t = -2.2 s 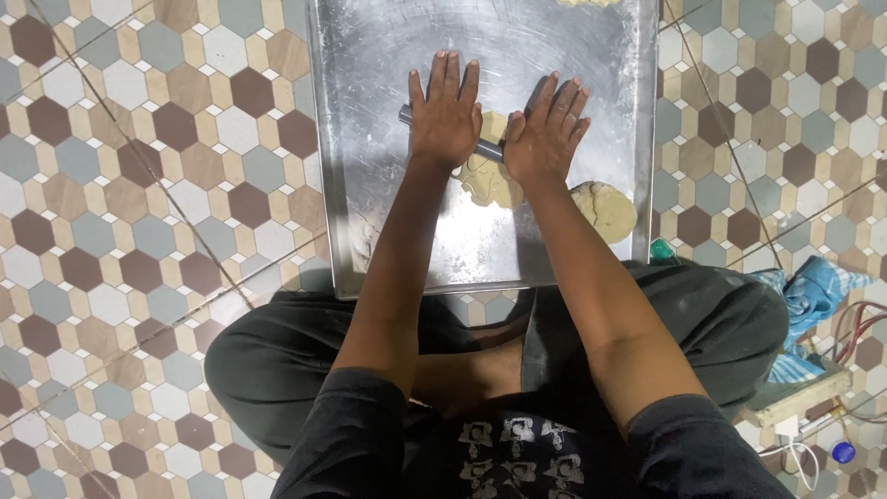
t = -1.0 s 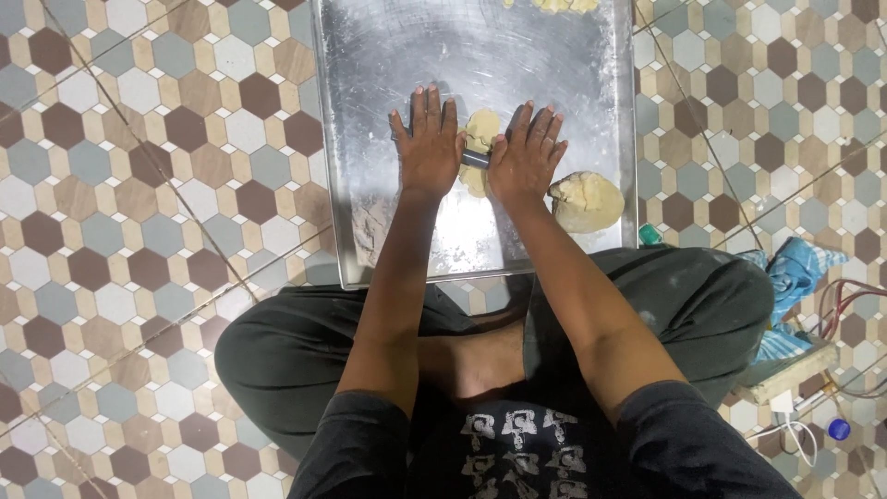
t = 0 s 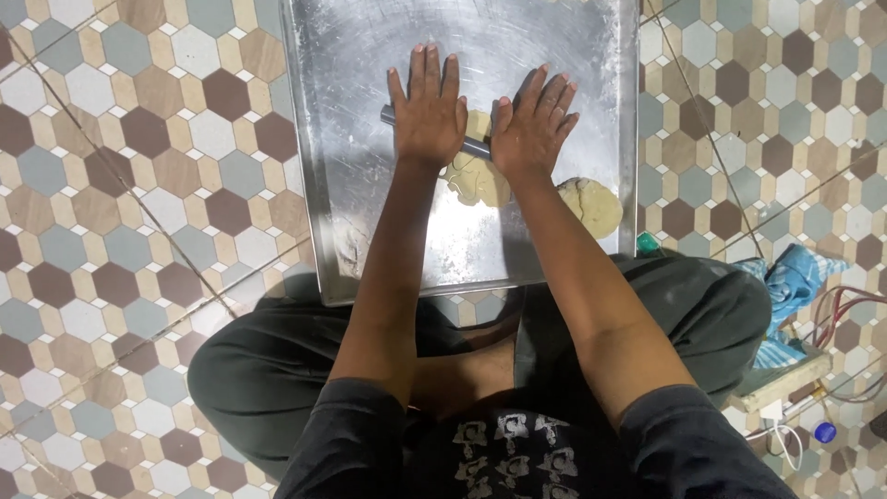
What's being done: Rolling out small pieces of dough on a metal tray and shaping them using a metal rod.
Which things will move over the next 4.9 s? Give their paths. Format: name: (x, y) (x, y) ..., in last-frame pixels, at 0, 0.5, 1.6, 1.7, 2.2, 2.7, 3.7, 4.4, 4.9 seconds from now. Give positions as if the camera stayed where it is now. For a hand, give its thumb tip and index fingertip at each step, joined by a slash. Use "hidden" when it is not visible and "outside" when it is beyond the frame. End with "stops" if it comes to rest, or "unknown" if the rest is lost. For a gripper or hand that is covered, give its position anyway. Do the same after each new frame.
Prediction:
left hand: (463, 99)/(449, 56) (461, 129)/(447, 87) (462, 93)/(451, 48) (462, 94)/(451, 50) (465, 123)/(450, 86) (466, 124)/(451, 87) (462, 105)/(449, 66) (460, 114)/(442, 76) (460, 82)/(447, 37)
right hand: (508, 102)/(549, 70) (503, 131)/(544, 96) (508, 91)/(552, 62) (509, 92)/(554, 64) (506, 115)/(552, 82) (506, 120)/(552, 89) (504, 96)/(554, 62) (502, 111)/(551, 79) (505, 79)/(556, 47)

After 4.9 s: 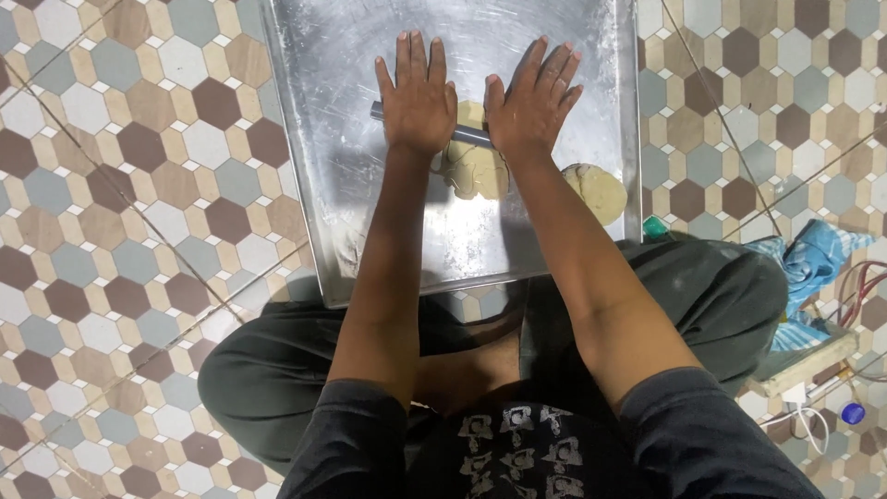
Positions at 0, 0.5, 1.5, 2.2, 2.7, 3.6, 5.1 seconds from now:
left hand: (449, 85)/(433, 40) (446, 103)/(422, 60) (447, 81)/(426, 40) (446, 112)/(425, 74) (450, 86)/(427, 45) (446, 112)/(421, 72) (446, 109)/(424, 65)
right hand: (495, 79)/(547, 42) (493, 95)/(544, 59) (499, 77)/(551, 44) (496, 104)/(547, 70) (496, 85)/(548, 54) (492, 108)/(544, 74) (500, 100)/(547, 68)

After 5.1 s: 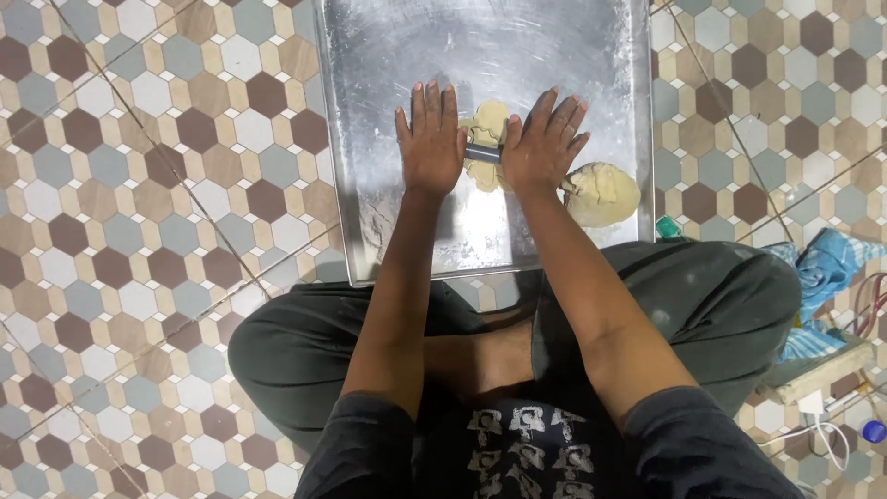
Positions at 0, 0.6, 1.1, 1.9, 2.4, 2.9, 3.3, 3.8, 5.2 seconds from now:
gray metal rod: (486, 155) (485, 143) (483, 147) (484, 143) (483, 144) (486, 154) (486, 145) (484, 137) (472, 128)
left hand: (466, 126)/(447, 87) (466, 100)/(451, 62) (466, 107)/(449, 72) (470, 97)/(452, 65) (466, 108)/(450, 75) (466, 131)/(447, 100) (466, 105)/(447, 68) (463, 95)/(443, 59) (426, 149)/(417, 130)
right hand: (515, 118)/(558, 90) (521, 96)/(566, 70) (518, 103)/(563, 75) (516, 87)/(564, 60) (510, 94)/(557, 66) (507, 117)/(555, 87) (513, 88)/(560, 59) (512, 77)/(560, 49) (629, 132)/(679, 94)

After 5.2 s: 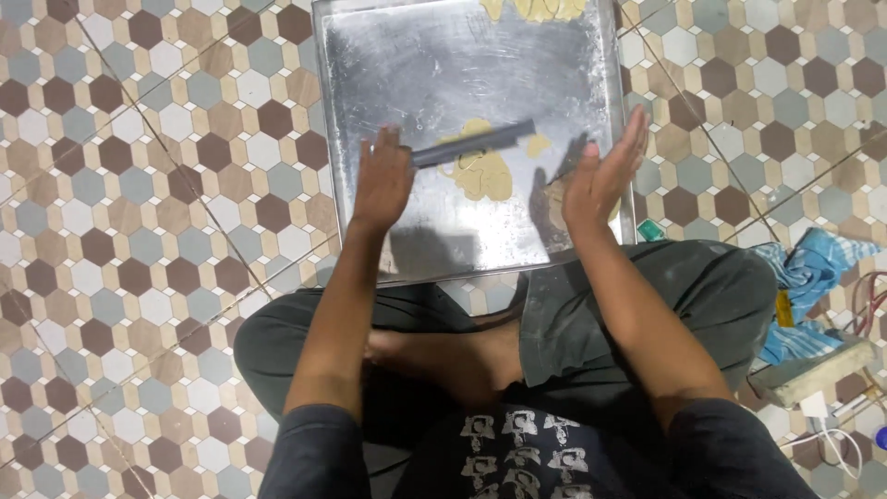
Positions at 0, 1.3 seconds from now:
gray metal rod: (455, 148) (268, 130)
left hand: (413, 167)/(405, 151) (308, 200)/(314, 197)
right hand: (591, 142)/(635, 107) (486, 145)/(489, 147)

